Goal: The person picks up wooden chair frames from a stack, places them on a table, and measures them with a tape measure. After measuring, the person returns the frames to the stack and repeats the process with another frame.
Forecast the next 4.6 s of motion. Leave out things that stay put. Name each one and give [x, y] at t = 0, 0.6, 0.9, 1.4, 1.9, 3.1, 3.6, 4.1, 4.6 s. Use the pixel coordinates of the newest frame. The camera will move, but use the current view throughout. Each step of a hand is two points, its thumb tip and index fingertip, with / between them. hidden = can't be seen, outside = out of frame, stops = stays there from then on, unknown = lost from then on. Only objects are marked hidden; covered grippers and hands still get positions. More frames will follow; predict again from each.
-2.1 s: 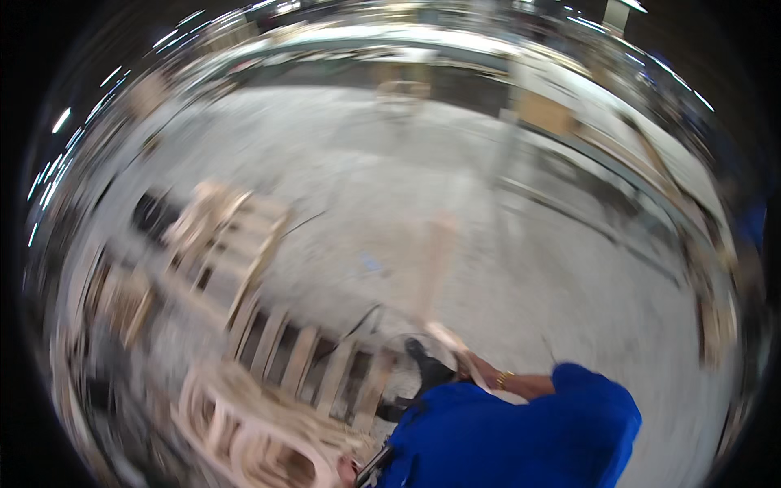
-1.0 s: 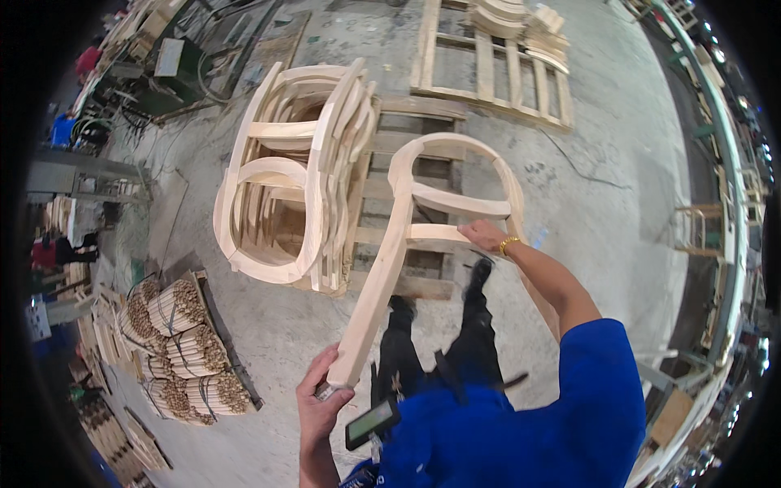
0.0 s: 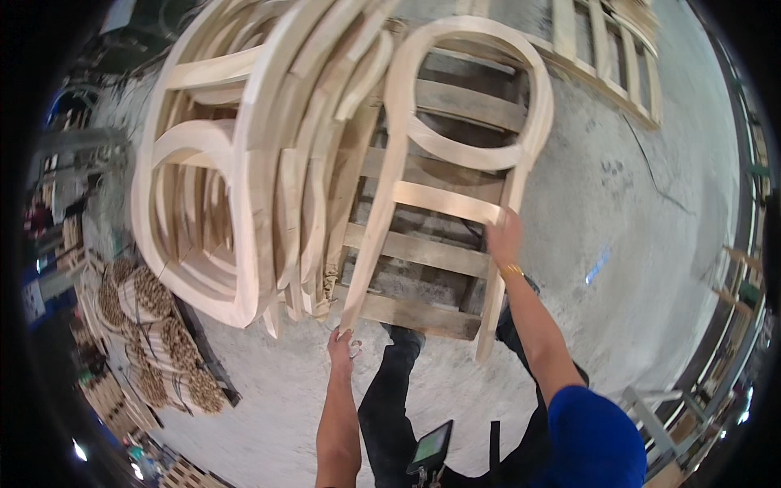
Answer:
wooden chair back frame with round top: [448, 203] [486, 186] [571, 173] [445, 187] [459, 177] [457, 209] stops
wooden chair back frame with round top: [214, 71] [214, 71] [214, 71] [214, 71] [214, 71] [214, 71] [205, 61] [161, 328] outside
tape measure with yellow blade: [354, 349] [346, 354] [341, 357] [333, 362] hidden [497, 364] [442, 440] outside outside
left hand: [351, 327]/[345, 320] [376, 337]/[365, 329] [428, 338]/[420, 327] [344, 359]/[331, 345] [364, 256]/[342, 237] [307, 268]/[307, 253] [256, 110]/[233, 142] [235, 373]/[247, 353] outside
right hand: [486, 220]/[504, 204] [548, 277]/[544, 268] [540, 303]/[594, 255] [408, 273]/[433, 239] [492, 236]/[524, 213] [484, 345]/[472, 330] outside [531, 457]/[525, 460] outside

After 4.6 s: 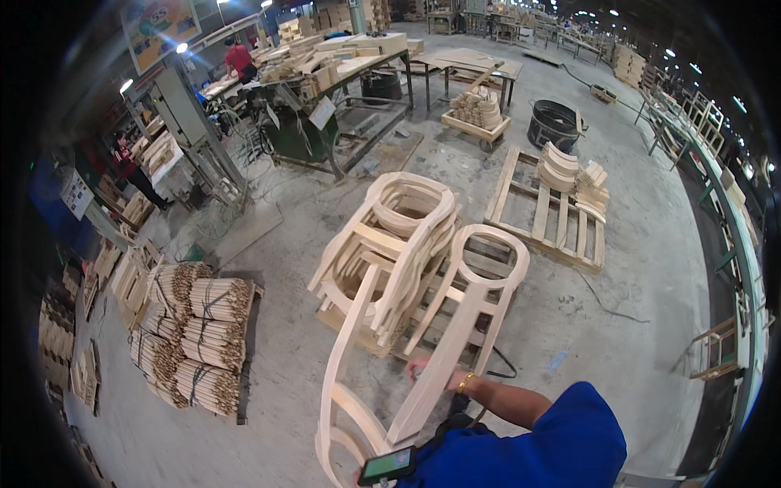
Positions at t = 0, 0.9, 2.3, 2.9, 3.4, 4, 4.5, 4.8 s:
wooden chair back frame with round top: [359, 414] outside hidden hidden hidden hidden hidden hidden
tape measure with yellow blade: [416, 370] outside hidden hidden hidden hidden hidden hidden
left hand: [381, 459]/[380, 455] outside unknown
right hand: [414, 370]/[410, 374] outside unknown

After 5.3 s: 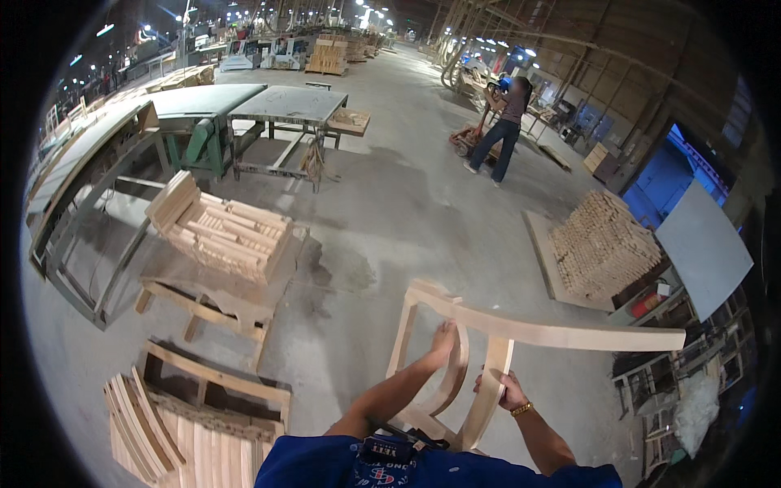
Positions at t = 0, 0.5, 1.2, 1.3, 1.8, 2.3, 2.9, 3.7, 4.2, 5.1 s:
wooden chair back frame with round top: [489, 390] [448, 230] [385, 112] [374, 97] [308, 111] [304, 115] [304, 110] [311, 98] stops
left hand: [452, 311]/[449, 313] [501, 99]/[496, 102] [369, 35]/[368, 35] [335, 40]/[340, 42] [260, 104]/[271, 102] [263, 119]/[260, 119] [266, 123]/[264, 125] [272, 102]/[269, 103] [271, 104]/[270, 105] [297, 103]/[300, 107]
right hand: [502, 375]/[482, 369] [441, 195]/[437, 195] [367, 86]/[368, 86] [355, 84]/[356, 85] [306, 106]/[309, 105] [297, 102]/[300, 99] [312, 118]/[313, 121] [319, 105]/[326, 109] [318, 107]/[325, 108] [291, 108]/[300, 104]

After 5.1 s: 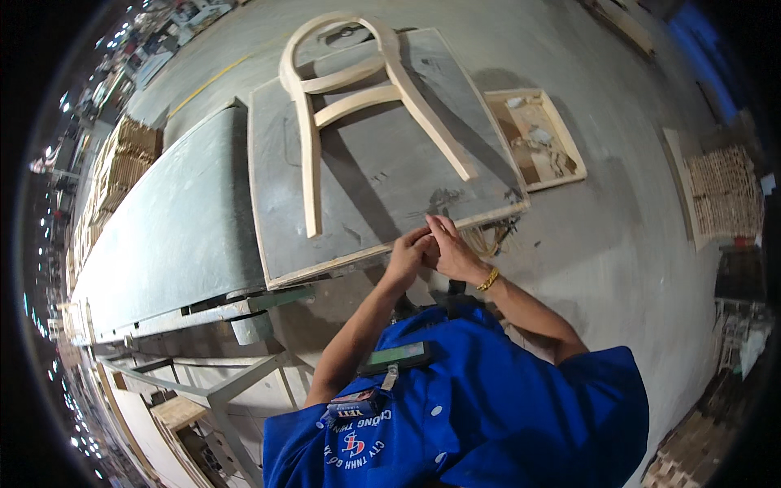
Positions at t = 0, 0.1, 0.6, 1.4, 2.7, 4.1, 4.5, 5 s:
tape measure with yellow blade: [428, 244] [438, 259] [630, 225] [480, 258] [464, 247] [353, 296] [349, 290] [347, 291]
left hand: [435, 232]/[443, 227] [443, 243]/[447, 239] [364, 225]/[364, 217] [455, 193]/[450, 194] [450, 189]/[443, 191] [325, 244]/[320, 249] [322, 241]/[316, 243] [324, 238]/[318, 243]
right hand: [430, 254]/[435, 216] [437, 265]/[430, 228] [621, 226]/[619, 222] [492, 243]/[493, 236] [486, 230]/[486, 226] [365, 282]/[366, 276] stops

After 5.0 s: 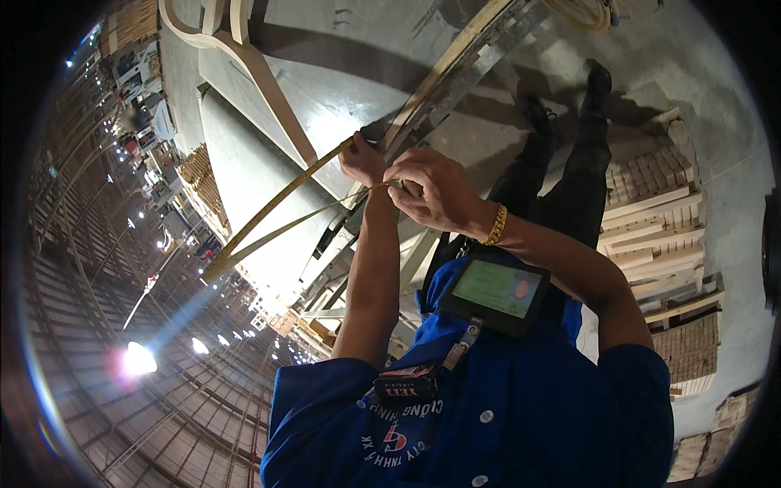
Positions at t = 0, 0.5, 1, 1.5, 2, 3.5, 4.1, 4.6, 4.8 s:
tape measure with yellow blade: [410, 188] [407, 190] [494, 136] [542, 63] [530, 54] [538, 48] [535, 49] [513, 40] [503, 40]
left hand: [356, 131]/[356, 140] [355, 132]/[356, 141] [442, 6]/[433, 11] outside outside outside outside stops
right hand: [393, 187]/[391, 178] [393, 190]/[390, 180] [478, 127]/[479, 113] [562, 24]/[562, 12] [556, 7]/[558, 1] outside [540, 10]/outside outside outside

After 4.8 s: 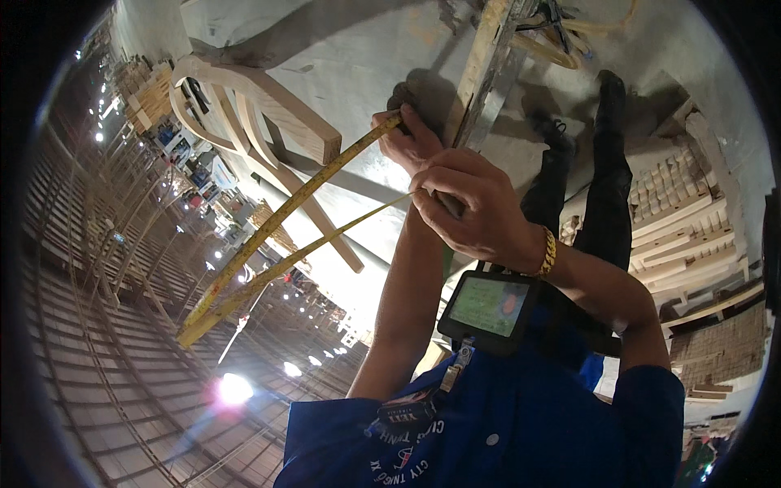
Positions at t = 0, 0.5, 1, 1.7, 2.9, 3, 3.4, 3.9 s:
tape measure with yellow blade: [447, 203] [431, 209] [427, 212] [434, 216] [428, 275] [427, 272] [425, 277] [424, 278]
left hand: [404, 109]/[403, 122] [399, 107]/[396, 119] [394, 102]/[393, 115] [399, 106]/[396, 116] [396, 227]/[401, 231] stops
right hand: [422, 196]/[422, 187] [411, 205]/[412, 195] [411, 210]/[413, 202] [412, 219]/[412, 212] [405, 279]/[401, 274] [406, 276]/[401, 272] [406, 282]/[400, 277] [403, 282]/[400, 277]

